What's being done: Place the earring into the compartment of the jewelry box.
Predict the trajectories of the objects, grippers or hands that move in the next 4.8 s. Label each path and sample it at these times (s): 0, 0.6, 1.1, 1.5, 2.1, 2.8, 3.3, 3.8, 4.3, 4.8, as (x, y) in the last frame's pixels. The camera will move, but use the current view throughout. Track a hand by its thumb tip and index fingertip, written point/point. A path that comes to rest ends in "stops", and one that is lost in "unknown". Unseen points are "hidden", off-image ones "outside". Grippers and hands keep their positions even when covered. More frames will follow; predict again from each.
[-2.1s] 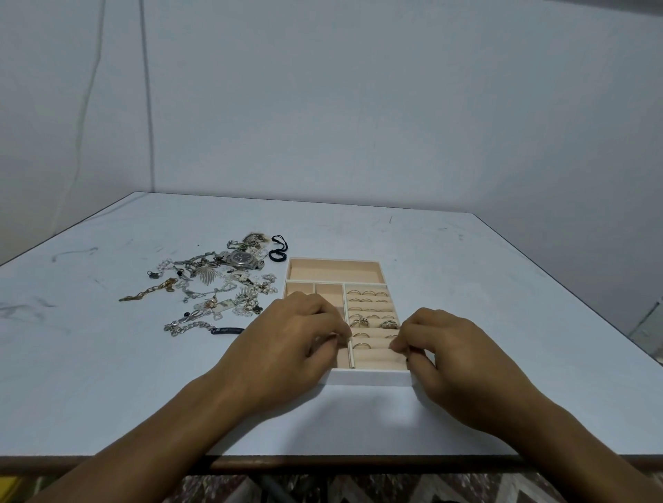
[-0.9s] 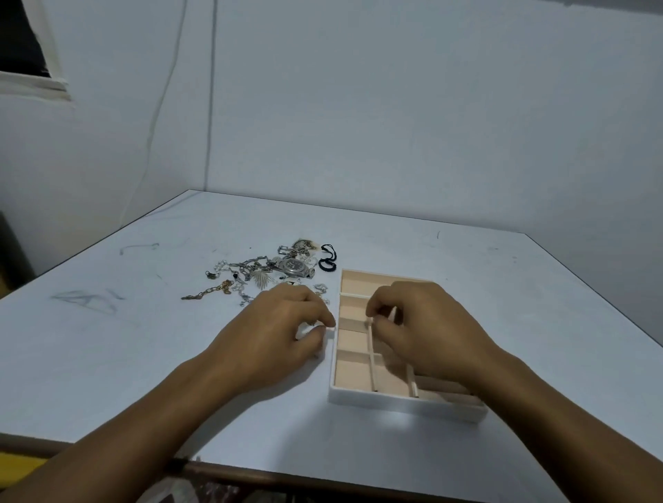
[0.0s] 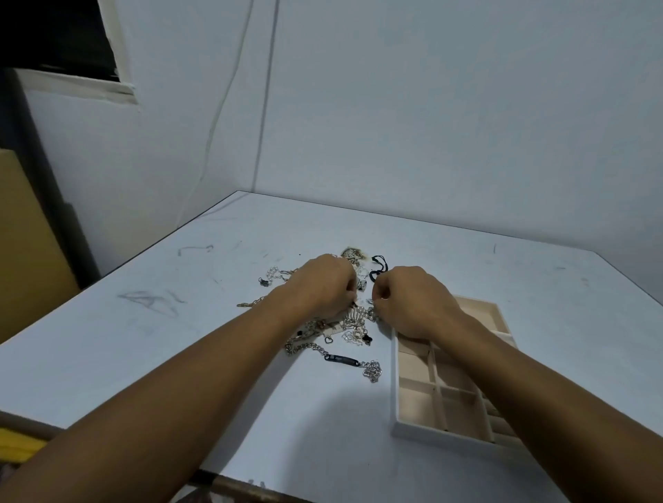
pearl hoop earring: hidden hidden hidden hidden (383, 275) (404, 287) (430, 294) (449, 310) (446, 324) (445, 336)
pearl hoop earring: hidden hidden hidden hidden hidden hidden hidden hidden (381, 264) (401, 313)
left hand: (351, 291)/(345, 298) (348, 291)/(338, 297) (315, 259)/(321, 265) (274, 247)/(281, 250) (296, 268)/(303, 271) (361, 263)/(358, 261) (357, 261)/(354, 261) (360, 251)/(357, 254) (376, 259)/(373, 266) (395, 295)/(402, 296)
right hand: (383, 298)/(374, 303) (381, 298)/(377, 301) (367, 287)/(355, 287) (352, 288)/(355, 295) (383, 266)/(379, 271) (402, 276)/(401, 280) (428, 284)/(426, 285) (451, 293)/(446, 301) (448, 311)/(444, 314) (448, 322)/(445, 329)

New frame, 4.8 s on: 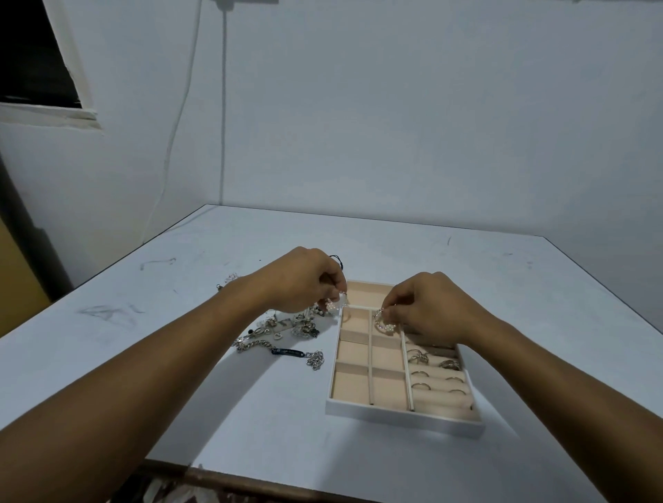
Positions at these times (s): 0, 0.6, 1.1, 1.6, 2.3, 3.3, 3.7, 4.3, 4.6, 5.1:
black cord bracelet: (338, 261) (338, 261) (338, 261) (338, 261) (338, 261) (338, 261) (324, 274) (347, 304) (347, 311) (350, 312)
pearl hoop earring: (341, 305) (358, 316) (368, 321) (380, 323) (387, 327) (378, 329) stops
left hand: (336, 289)/(343, 289) (354, 301)/(363, 304) (362, 302)/(373, 308) (371, 305)/(385, 309) (378, 312)/(391, 318) (349, 325)/(351, 311) (346, 331)/(352, 312) (339, 327)/(339, 311) stops
right hand: (386, 310)/(383, 316) (384, 319)/(374, 322) (390, 307)/(385, 313) (403, 302)/(399, 308) (413, 304)/(408, 310) (333, 279)/(328, 265) (343, 289)/(336, 287) (370, 316)/(361, 317) (362, 320)/(349, 323) (349, 321)/(342, 309)

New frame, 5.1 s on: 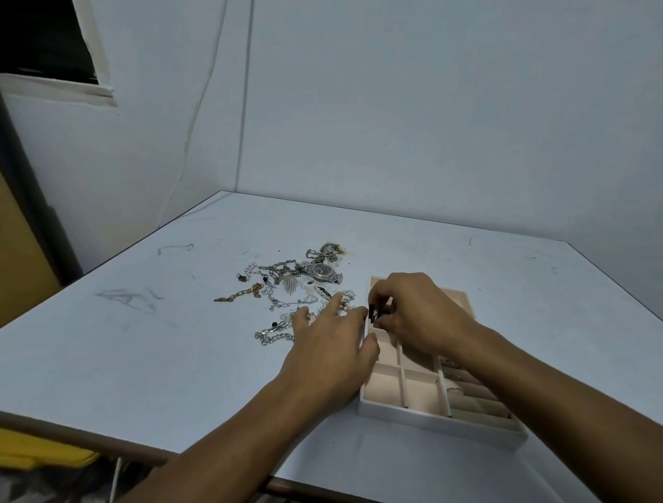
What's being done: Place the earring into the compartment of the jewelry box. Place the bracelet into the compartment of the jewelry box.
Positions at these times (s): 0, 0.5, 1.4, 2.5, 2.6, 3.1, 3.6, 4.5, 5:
black cord bracelet: (379, 310) (373, 320) (373, 323) (385, 323) stops
pearl bracelet with black clover charm: (339, 325) (339, 325) (339, 325) (339, 325) (339, 325) (346, 301) (345, 281) (371, 256) (380, 274)
left hand: (369, 324)/(367, 313) (370, 324)/(364, 309) (368, 326)/(362, 317) (281, 293)/(285, 281) (287, 288)/(291, 274) (321, 241)/(323, 238) (312, 224)/(334, 246) (350, 228)/(382, 263) (358, 240)/(398, 284)
right hand: (377, 319)/(369, 306) (372, 316)/(380, 323) (380, 319)/(366, 322) (351, 294)/(340, 306) (347, 295)/(341, 304) (344, 277)/(341, 280) (352, 253)/(351, 253) (373, 214)/(372, 216) (389, 231)/(389, 233)

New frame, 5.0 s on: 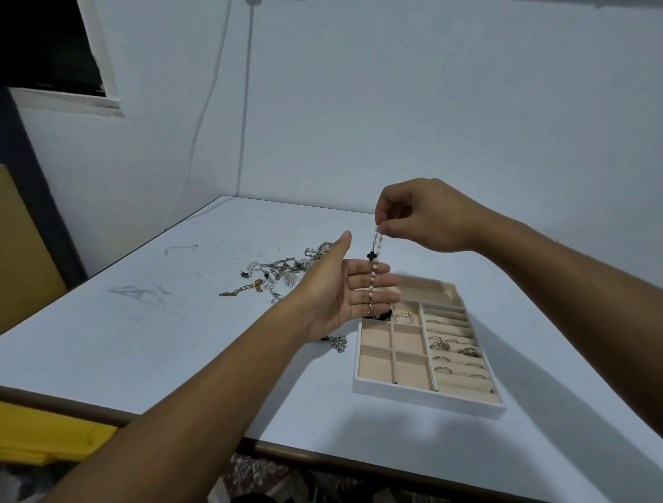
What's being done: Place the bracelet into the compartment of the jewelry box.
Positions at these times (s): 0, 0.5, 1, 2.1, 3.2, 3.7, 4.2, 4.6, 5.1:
pearl bracelet with black clover charm: (372, 264) (379, 298) (376, 312) (383, 342) stops
silver heart earring: (344, 288) (344, 288) (344, 288) (344, 288) hidden (344, 278) (336, 267) (344, 275) (373, 286)
left hand: (351, 234)/(389, 274) (363, 249)/(395, 301) (365, 250)/(391, 309) (299, 256)/(307, 266) (320, 277)/(326, 282) (315, 269)/(327, 272) (315, 247)/(327, 263) (317, 241)/(343, 268) (348, 242)/(374, 280)
right hand: (379, 225)/(379, 226) (385, 260)/(387, 260) (386, 276)/(387, 279) (354, 288)/(353, 287) (354, 285)/(351, 289) (355, 261)/(356, 272) (348, 256)/(348, 264) (350, 262)/(351, 269) (386, 277)/(383, 284)

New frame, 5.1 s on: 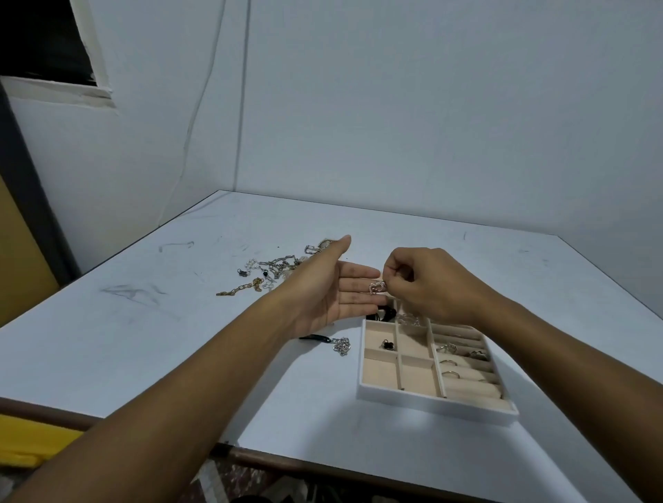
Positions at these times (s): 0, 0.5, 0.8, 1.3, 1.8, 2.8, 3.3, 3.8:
silver heart earring: (377, 286) (414, 317) (413, 347) stops
silver heart earring: hidden hidden hidden hidden hidden (329, 276) (342, 270) (357, 274)
left hand: (351, 240)/(378, 280) (399, 256)/(415, 303) (406, 262)/(417, 307) (321, 245)/(336, 262) (317, 256)/(325, 270) (321, 273)/(323, 264) (324, 236)/(341, 255) (334, 241)/(357, 270)
right hand: (390, 277)/(388, 285) (429, 310)/(428, 317) (433, 321)/(438, 332) (392, 295)/(390, 297) (330, 276)/(340, 277) (335, 273)/(338, 276) (345, 262)/(344, 264) (357, 261)/(352, 260)

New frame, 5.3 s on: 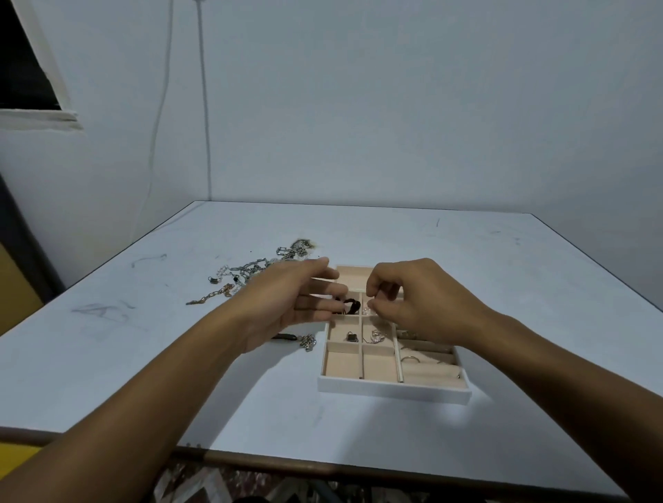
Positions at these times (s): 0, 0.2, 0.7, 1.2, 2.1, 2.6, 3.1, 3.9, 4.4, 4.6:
silver shell-shaped earring: hidden hidden hidden (260, 272) (312, 277) (362, 294) (375, 334) stops
left hand: (327, 261)/(338, 278) (275, 264)/(286, 271) (229, 281)/(238, 281) (239, 260)/(248, 262) (285, 242)/(307, 269) (344, 251)/(359, 284) (360, 265)/(366, 300) (245, 272)/(253, 279) (268, 274)/(273, 283) (272, 269)/(277, 277)
right hand: (372, 299)/(370, 299) (327, 288)/(322, 285) (248, 284)/(261, 276) (271, 267)/(265, 277) (322, 271)/(318, 276) (372, 291)/(368, 293) (392, 313)/(388, 314) (301, 290)/(297, 287) (297, 293)/(294, 298) (287, 296)/(295, 297)

